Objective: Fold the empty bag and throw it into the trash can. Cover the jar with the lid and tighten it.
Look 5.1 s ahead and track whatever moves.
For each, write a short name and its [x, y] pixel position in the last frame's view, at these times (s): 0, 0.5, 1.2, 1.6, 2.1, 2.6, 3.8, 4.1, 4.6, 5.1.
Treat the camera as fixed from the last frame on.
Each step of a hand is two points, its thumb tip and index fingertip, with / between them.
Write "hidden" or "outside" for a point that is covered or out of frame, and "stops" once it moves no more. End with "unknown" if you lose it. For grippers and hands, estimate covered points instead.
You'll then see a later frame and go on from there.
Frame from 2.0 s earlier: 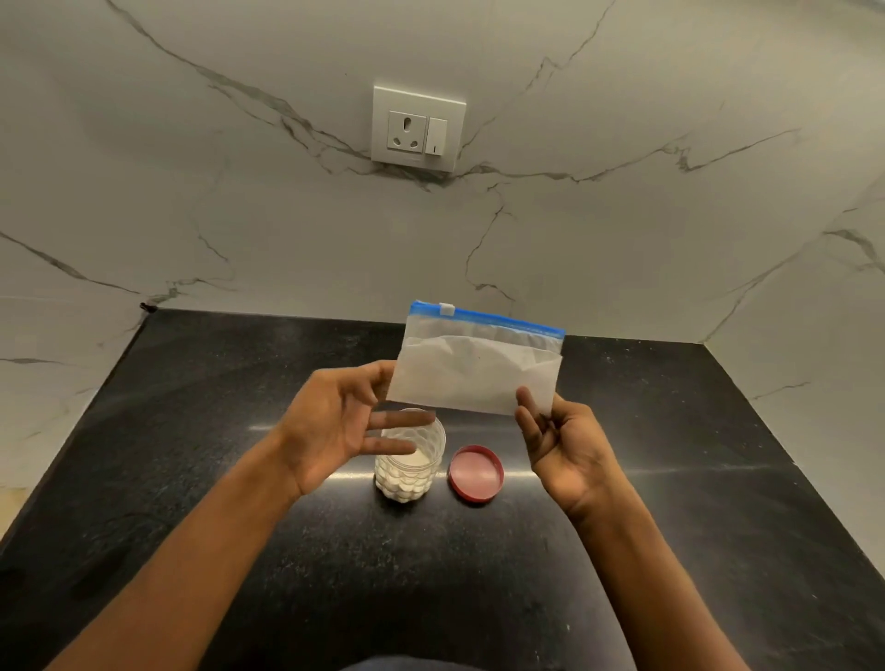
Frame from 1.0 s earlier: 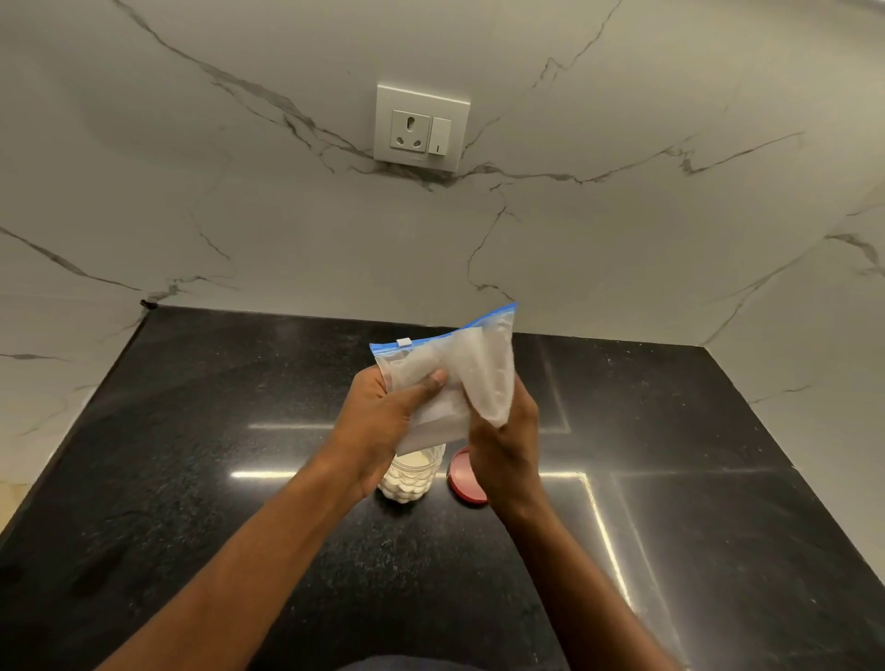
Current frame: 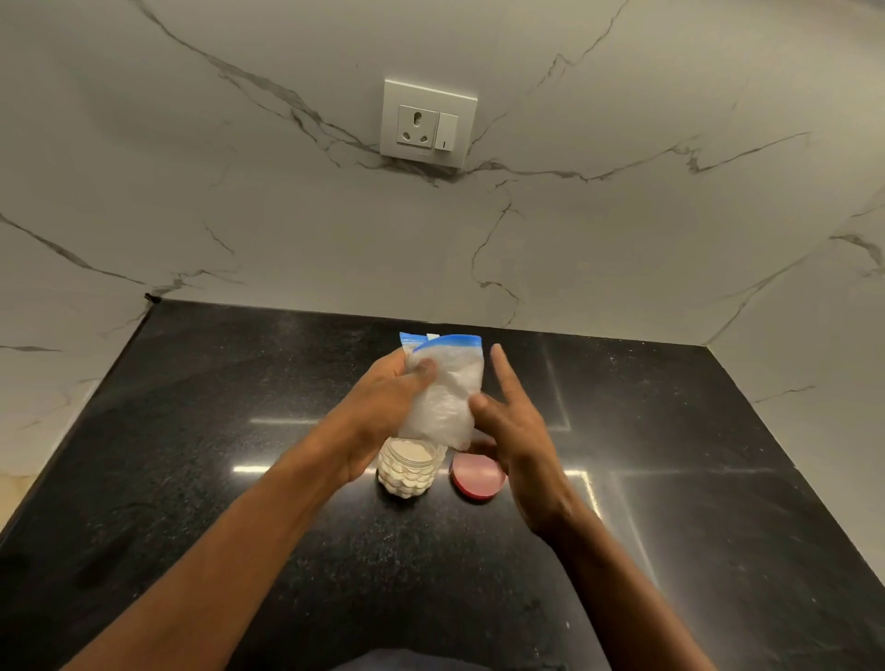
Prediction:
clear zip bag with blue seal: [445, 387] [461, 409] [454, 399] [421, 418] [157, 552] outside outside outside outside hidden
left hand: [430, 356]/[445, 354] [429, 405]/[462, 390] [435, 411]/[411, 382] [409, 421]/[392, 394] [29, 585]/[9, 561] outside outside outside outside [362, 518]/[328, 460]
right hand: [464, 403]/[492, 345] [491, 407]/[482, 399] [471, 415]/[473, 389] [437, 426]/[442, 417] [176, 583]/[186, 571] outside outside outside outside [421, 511]/[414, 518]

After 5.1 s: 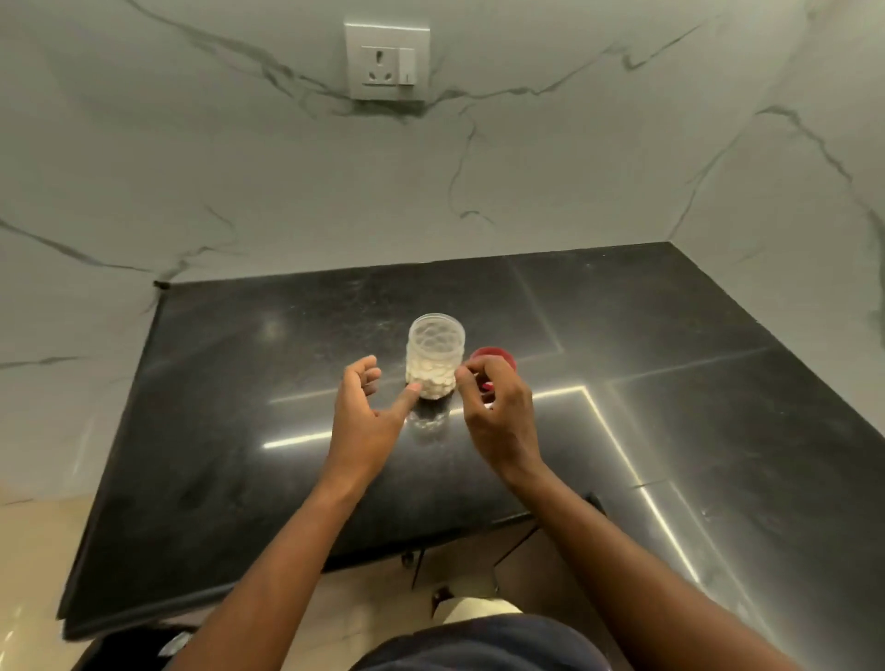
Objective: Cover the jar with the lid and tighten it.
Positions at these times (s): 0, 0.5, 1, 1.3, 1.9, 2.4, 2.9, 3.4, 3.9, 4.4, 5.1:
red jar lid: [492, 362] [479, 373] [478, 305] [450, 329] [431, 330] [431, 336] [434, 340] stops
left hand: [418, 385]/[377, 356] [470, 369]/[413, 330] [467, 365]/[427, 329] [468, 362]/[429, 321] [468, 360]/[429, 320] [468, 362]/[429, 327] [469, 362]/[430, 329] [468, 365]/[425, 323] [469, 363]/[430, 317] stops
right hand: [464, 370]/[460, 376] [479, 394]/[469, 361] [481, 296]/[495, 297] [450, 345]/[459, 325] [423, 343]/[418, 299] [430, 351]/[411, 309] [411, 319]/[437, 304] [422, 301]/[454, 306] [423, 296]/[461, 309] [411, 311]/[462, 317] [414, 313]/[457, 316]

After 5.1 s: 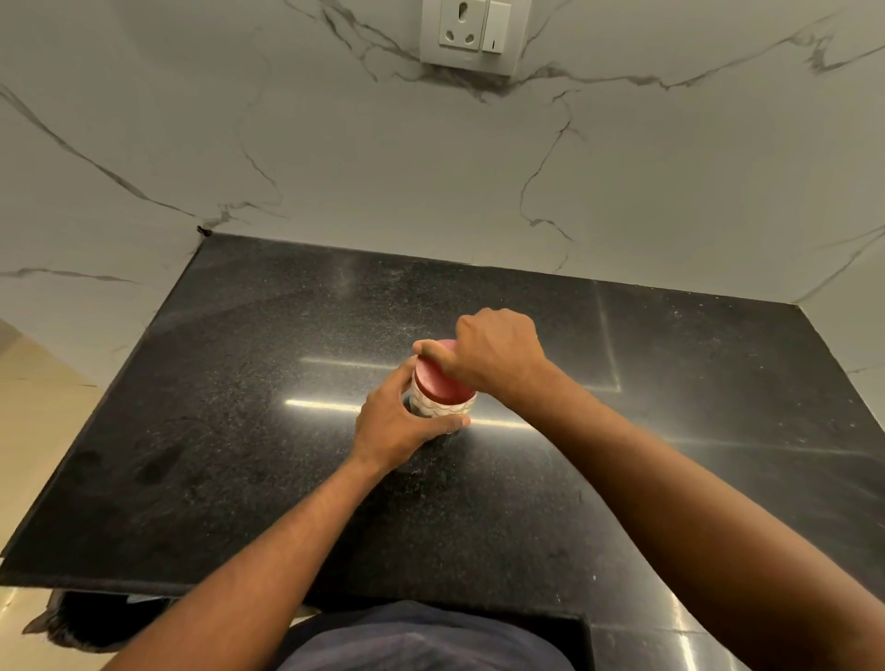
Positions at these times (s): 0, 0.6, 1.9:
clear textured jar of white powder: [441, 403] [438, 403] [407, 289]
red jar lid: [444, 374] [442, 371] [408, 254]
left hand: [470, 420]/[441, 357] [471, 421]/[444, 360] [394, 305]/[392, 262]
right hand: [419, 342]/[475, 353] [422, 406]/[434, 341] [386, 287]/[428, 252]

